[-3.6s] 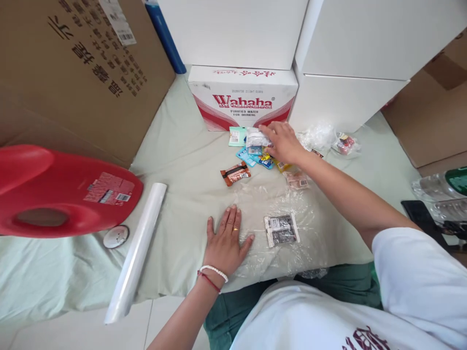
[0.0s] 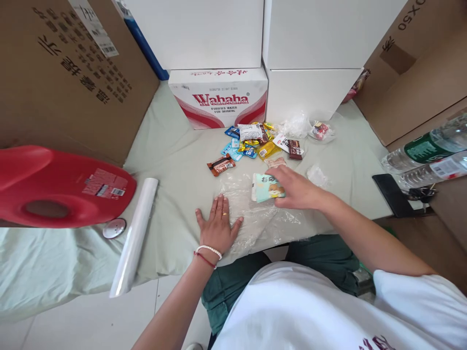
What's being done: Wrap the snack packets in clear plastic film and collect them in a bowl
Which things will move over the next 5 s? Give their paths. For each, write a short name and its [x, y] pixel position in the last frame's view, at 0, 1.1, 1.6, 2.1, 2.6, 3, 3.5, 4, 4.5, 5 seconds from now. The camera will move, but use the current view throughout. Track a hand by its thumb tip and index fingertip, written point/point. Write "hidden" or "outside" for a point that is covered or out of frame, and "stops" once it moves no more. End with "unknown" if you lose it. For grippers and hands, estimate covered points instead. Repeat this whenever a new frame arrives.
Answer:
mint green snack packet: [267, 188] [256, 198] [254, 200] [254, 200] [248, 198] [258, 199] [260, 206] [257, 204] [248, 208] [250, 208]
clear plastic film sheet: [264, 214] [264, 209] [254, 207] [248, 197] [250, 194] [261, 194] [263, 199] [261, 202] stops
left hand: [239, 217]/[228, 198] [237, 222]/[268, 211] [230, 227]/[229, 229] [225, 205]/[225, 215] [242, 219]/[251, 202] [248, 199]/[253, 184] [250, 201]/[256, 196] [248, 196]/[224, 181] [230, 206]/[226, 205] [236, 199]/[235, 202]
right hand: [276, 202]/[265, 177] [282, 230]/[273, 228] [280, 208]/[271, 207] [270, 192]/[262, 190] [257, 203]/[248, 204] [258, 166]/[255, 163] [248, 181]/[251, 181] [247, 186]/[248, 190] [253, 213]/[243, 206] [253, 215]/[241, 207]

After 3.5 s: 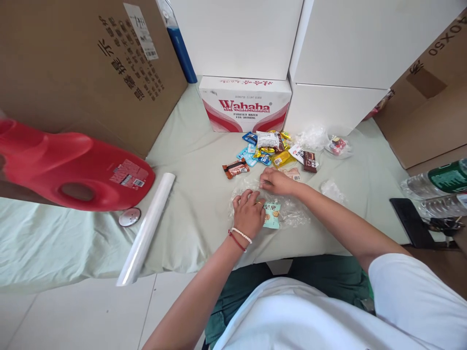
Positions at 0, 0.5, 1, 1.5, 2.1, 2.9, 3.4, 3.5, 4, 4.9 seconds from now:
mint green snack packet: [271, 214] [268, 212] [258, 214] [260, 214] [261, 214] [264, 213] [260, 204] [260, 206] [265, 206] [264, 208]
clear plastic film sheet: [274, 207] [271, 210] [269, 212] [274, 211] [274, 210] [273, 215] [260, 204] [260, 206] [265, 206] [266, 211]
left hand: [261, 207]/[267, 203] [259, 202]/[238, 184] [240, 210]/[236, 208] [248, 204]/[247, 207] [249, 214]/[248, 213] [268, 232]/[272, 213] [243, 258]/[255, 252] [228, 252]/[239, 248] [258, 201]/[260, 204] [264, 207]/[260, 198]
right hand: [260, 187]/[263, 187] [259, 192]/[260, 196] [261, 220]/[252, 211] [261, 222]/[251, 212] [262, 225]/[250, 214] [293, 214]/[290, 214] [244, 220]/[245, 209] [246, 225]/[246, 210] [253, 227]/[246, 215] [272, 201]/[262, 195]

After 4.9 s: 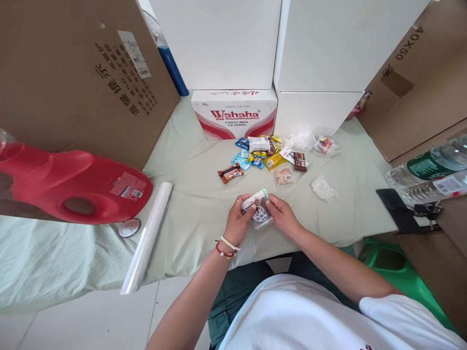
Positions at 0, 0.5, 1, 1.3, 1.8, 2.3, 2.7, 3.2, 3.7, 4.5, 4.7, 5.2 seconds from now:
mint green snack packet: [258, 206] [352, 142] [324, 140] [329, 140] stops
dark snack packet with white edges: [260, 213] [350, 143] [323, 142] [329, 141] stops
clear plastic film sheet: [259, 209] [352, 142] [324, 140] [329, 140] stops
clear plastic film sheet: [323, 189] [323, 189] [323, 189] [323, 189] [315, 194] [270, 213] [272, 210] [277, 212] [278, 212] [274, 214] [270, 216] [270, 211]
left hand: [257, 206]/[254, 198] [224, 228]/[224, 225] [224, 235]/[228, 231] [224, 236]/[229, 232] [233, 231]/[233, 229] [265, 214]/[261, 218] [268, 216]/[266, 222] [275, 220]/[270, 221] [275, 220]/[268, 220] [273, 222]/[267, 218] [267, 214]/[265, 216] [261, 211]/[261, 216]
right hand: [265, 200]/[256, 196] [358, 135]/[350, 137] [315, 133]/[322, 137] [337, 130]/[334, 134] [311, 204]/[311, 201] [284, 217]/[283, 222] [275, 221]/[273, 221] [282, 214]/[279, 215] [282, 215]/[280, 219] [281, 211]/[280, 217] [274, 220]/[270, 216] [279, 220]/[278, 220]

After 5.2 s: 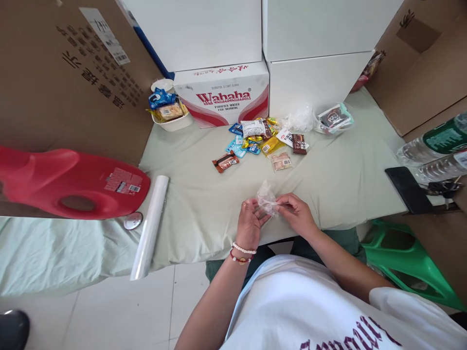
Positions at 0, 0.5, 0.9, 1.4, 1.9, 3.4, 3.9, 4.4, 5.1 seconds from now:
clear plastic film sheet: [266, 198] [268, 197] [274, 198] [274, 193] [283, 193] [256, 204] [265, 202] [261, 208] [262, 216]
left hand: [255, 199]/[257, 203] [261, 209]/[255, 206] [260, 206]/[256, 204] [264, 214]/[259, 200] [276, 199]/[273, 197] [230, 192]/[235, 201] [231, 201]/[230, 207] [221, 209]/[222, 214] [233, 214]/[239, 201]
right hand: [275, 207]/[275, 207] [285, 198]/[290, 200] [282, 198]/[283, 194] [283, 186]/[287, 193] [293, 190]/[295, 195] [269, 203]/[269, 200] [269, 177]/[276, 178] [268, 172]/[268, 164] [247, 190]/[243, 188]

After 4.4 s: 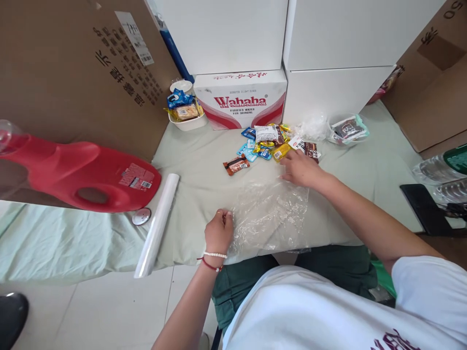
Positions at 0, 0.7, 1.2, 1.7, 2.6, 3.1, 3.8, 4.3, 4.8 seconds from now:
dark brown chocolate snack packets: [311, 151] [311, 151] [311, 151] [307, 146] [284, 160] [271, 126] [278, 126] [294, 216] [275, 193]
left hand: [229, 214]/[230, 219] [242, 220]/[249, 206] [250, 210]/[243, 191] [251, 212]/[244, 194] [248, 212]/[241, 194] [245, 213]/[242, 194] [245, 212]/[242, 194] [246, 212]/[239, 194] [249, 218]/[238, 196]
right hand: [279, 179]/[279, 172] [258, 197]/[253, 194] [326, 186]/[322, 182] [304, 155]/[313, 149] [283, 174]/[288, 165] [268, 135]/[277, 130] [277, 137]/[283, 130] [301, 226]/[294, 211] [282, 204]/[280, 191]

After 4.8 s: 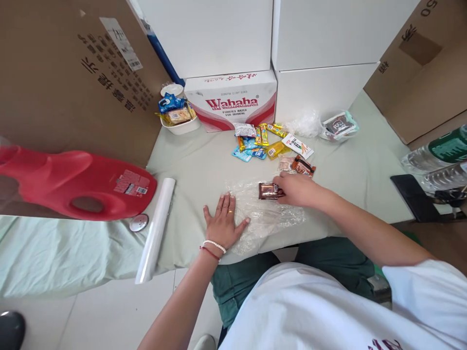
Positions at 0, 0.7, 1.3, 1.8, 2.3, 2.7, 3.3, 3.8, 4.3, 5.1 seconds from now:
clear plastic film sheet: [264, 212] [270, 207] [263, 213] [263, 214] [260, 213] [259, 215] [261, 201] [258, 199] [264, 204] [275, 204]
dark brown chocolate snack packets: [271, 191] [309, 207] [264, 201] [277, 200] [260, 208] [262, 207] stops
left hand: [247, 216]/[235, 195] [247, 215]/[235, 194] [246, 215]/[235, 195] [241, 213]/[235, 195] [238, 212]/[234, 194] [218, 242]/[239, 221] [204, 208]/[203, 203] [256, 212]/[263, 202] [214, 202]/[221, 199] [264, 218]/[267, 207]
right hand: [278, 201]/[276, 188] [313, 219]/[303, 206] [266, 209]/[271, 199] [281, 207]/[281, 196] [265, 217]/[263, 200] [283, 222]/[278, 224] [274, 178]/[272, 174] [259, 190]/[257, 191] [264, 219]/[250, 214] [296, 198]/[294, 192]

